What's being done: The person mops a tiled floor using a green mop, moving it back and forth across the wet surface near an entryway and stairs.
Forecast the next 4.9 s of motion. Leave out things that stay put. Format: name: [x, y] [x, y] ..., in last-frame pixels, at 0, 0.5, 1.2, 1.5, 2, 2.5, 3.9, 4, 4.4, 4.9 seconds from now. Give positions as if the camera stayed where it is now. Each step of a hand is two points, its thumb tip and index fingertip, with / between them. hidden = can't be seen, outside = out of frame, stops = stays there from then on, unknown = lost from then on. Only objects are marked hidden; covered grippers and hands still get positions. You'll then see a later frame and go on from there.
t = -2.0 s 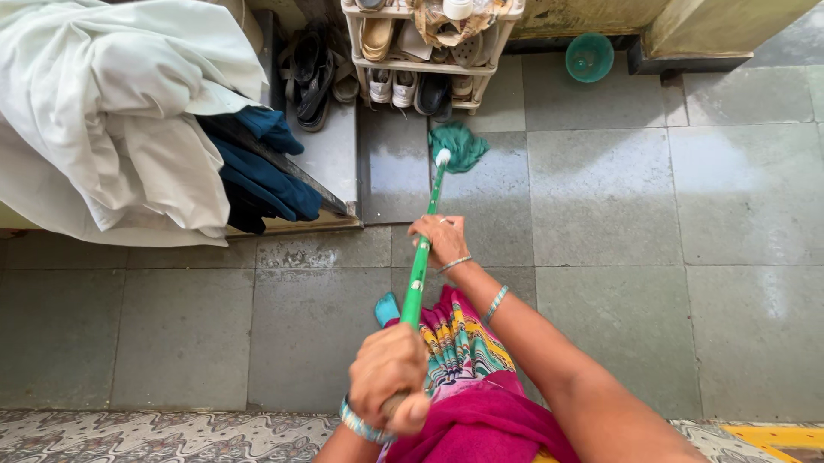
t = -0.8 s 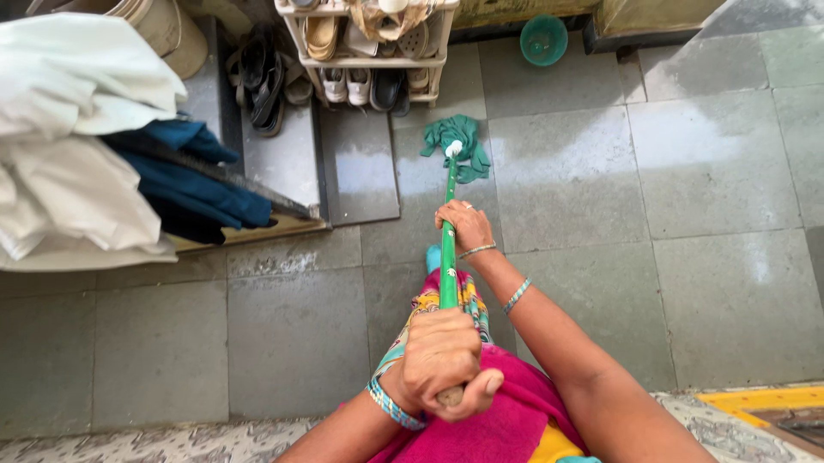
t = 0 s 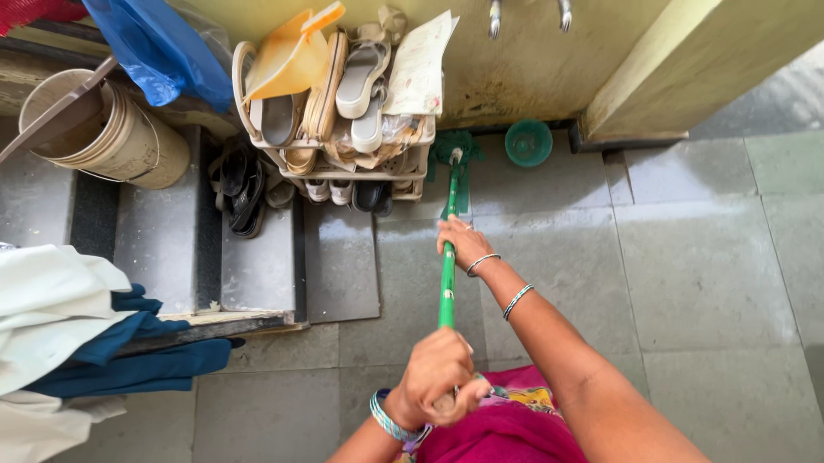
green mop: [452, 212] [578, 237] [586, 406] outside outside outside outside outside outside outside
left hand: [484, 376]/[459, 380] [686, 390]/[672, 397] outside outside outside outside outside outside outside outside
right hand: [446, 249]/[441, 246] [544, 255]/[538, 256] [526, 391]/[523, 395] outside outside [718, 345]/[715, 336] outside outside [801, 401]/[802, 393] [797, 374]/[803, 369]

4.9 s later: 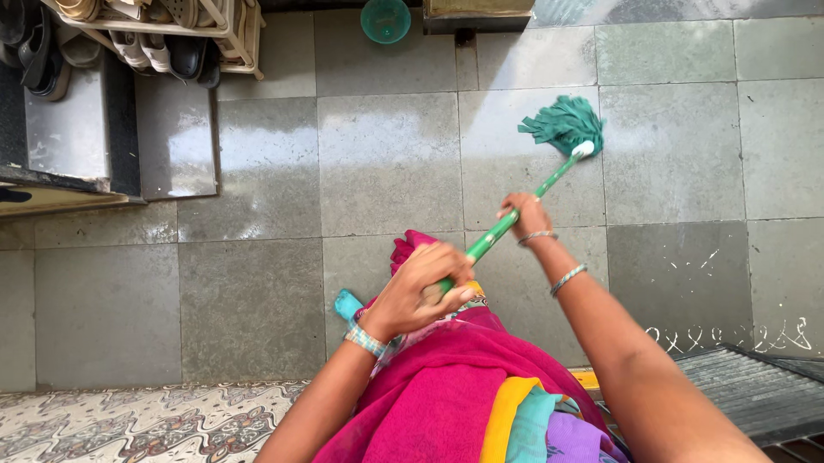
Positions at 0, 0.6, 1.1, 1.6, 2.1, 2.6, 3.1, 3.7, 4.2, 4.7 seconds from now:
green mop: [541, 190] [308, 253] [160, 254] [415, 131] [625, 54] [655, 29] [636, 31] [640, 61] [706, 62] outside
left hand: [473, 298]/[457, 288] outside outside [482, 317]/[443, 294] [612, 156]/[587, 146] [642, 11]/[637, 25] [628, 16]/[585, 24] [621, 100]/[591, 76] [718, 76]/[705, 56] [772, 99]/[768, 88]
right hand: [499, 212]/[505, 207] [282, 266]/[296, 263] [189, 243]/[198, 240] [403, 144]/[404, 128] [568, 113]/[574, 91] [573, 104]/[581, 86] [542, 108]/[550, 97] [568, 115]/[567, 110] [603, 111]/[606, 107] [694, 123]/[719, 102]

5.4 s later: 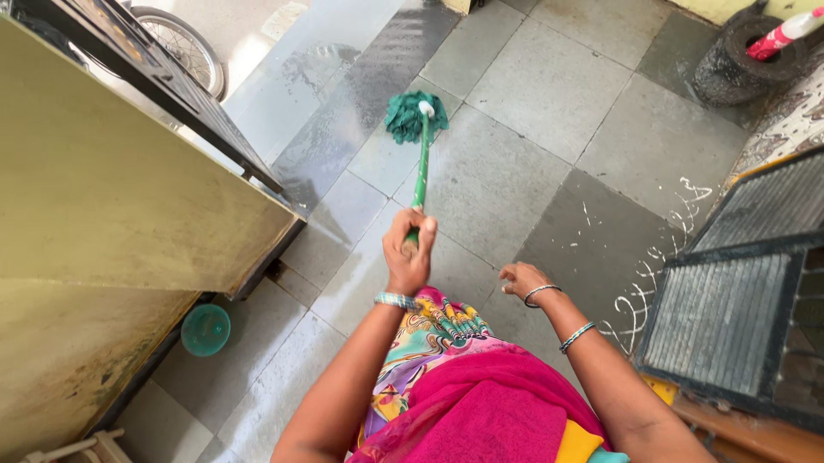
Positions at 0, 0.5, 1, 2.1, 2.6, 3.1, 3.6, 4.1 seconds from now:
green mop: [422, 167] [394, 92] [438, 44] outside outside outside outside outside
left hand: [432, 219]/[425, 229] [382, 126]/[357, 134] [350, 3]/[344, 35] outside outside outside outside outside
right hand: [505, 291]/[505, 278] [386, 182]/[371, 157] [420, 115]/[438, 120] [383, 9]/[396, 11] [319, 56]/[331, 53] [311, 77]/[318, 71] outside outside

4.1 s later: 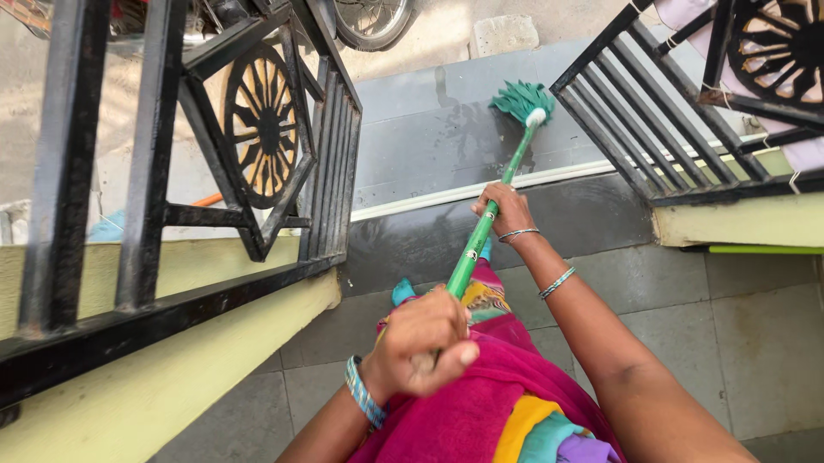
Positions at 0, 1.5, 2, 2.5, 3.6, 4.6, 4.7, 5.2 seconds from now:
green mop: [507, 177] [534, 124] [571, 158] [469, 164] [573, 112] [455, 125] [429, 142] [442, 141]
left hand: [474, 347]/[445, 353] [628, 174]/[592, 181] [565, 154]/[558, 160] [466, 159]/[453, 175] [582, 193]/[573, 181] [574, 206]/[541, 221] [590, 217]/[544, 234] [587, 181]/[554, 199]
right hand: [474, 209]/[486, 202] [510, 180]/[512, 178] [555, 185]/[557, 173] [448, 191]/[452, 187] [540, 158]/[540, 149] [441, 188]/[435, 176] [427, 204]/[418, 194] [445, 190]/[442, 191]

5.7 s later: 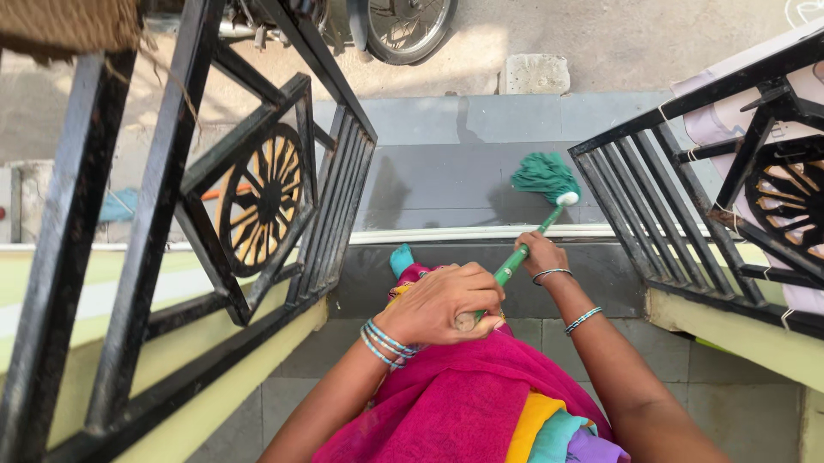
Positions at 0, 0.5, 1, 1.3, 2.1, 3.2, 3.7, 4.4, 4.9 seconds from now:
green mop: [541, 229] [522, 183] [472, 79] [453, 87] [555, 98] [439, 97] [477, 71] [603, 93] [497, 100]
left hand: [496, 327]/[484, 315] [479, 243]/[454, 247] [582, 206]/[516, 204] [597, 163]/[555, 162] [555, 155]/[533, 158] [506, 130]/[491, 138] [570, 124]/[535, 134] [588, 114]/[577, 121] [487, 100]/[483, 112]
right hand: [521, 253]/[519, 247] [489, 210]/[498, 204] [431, 152]/[436, 141] [436, 154]/[439, 142] [537, 158]/[532, 149] [433, 158]/[431, 146] [469, 134]/[469, 127] [585, 140]/[582, 135] [473, 152]/[477, 146]

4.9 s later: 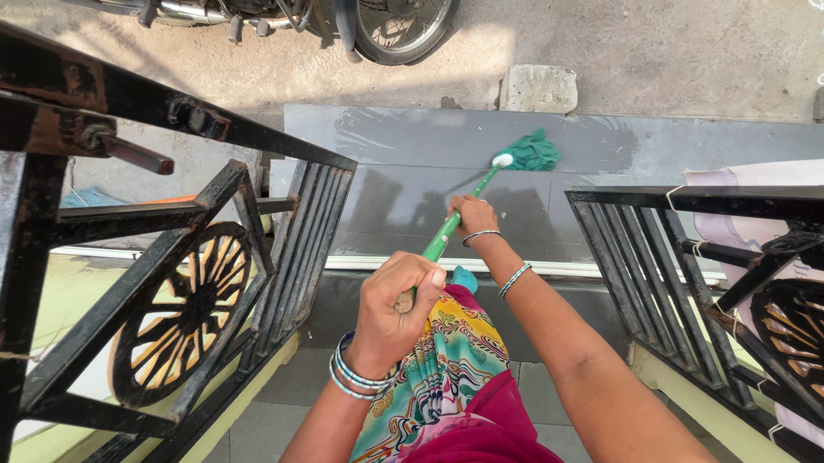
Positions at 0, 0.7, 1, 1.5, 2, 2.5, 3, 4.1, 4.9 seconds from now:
green mop: [472, 195] [391, 194] [471, 195] [627, 174] [547, 201] [441, 233] [455, 384] outside [591, 461]
left hand: [440, 274]/[434, 284] [495, 357]/[463, 364] [556, 361]/[520, 355] [631, 295]/[604, 293] [582, 315]/[557, 317] [617, 409]/[571, 426] outside outside outside
right hand: [451, 218]/[455, 212] [387, 220]/[392, 207] [461, 222]/[466, 212] [601, 193]/[600, 189] [511, 226]/[516, 218] [418, 247]/[422, 233] [413, 340]/[431, 333] outside/[408, 462] [532, 381]/[549, 377]

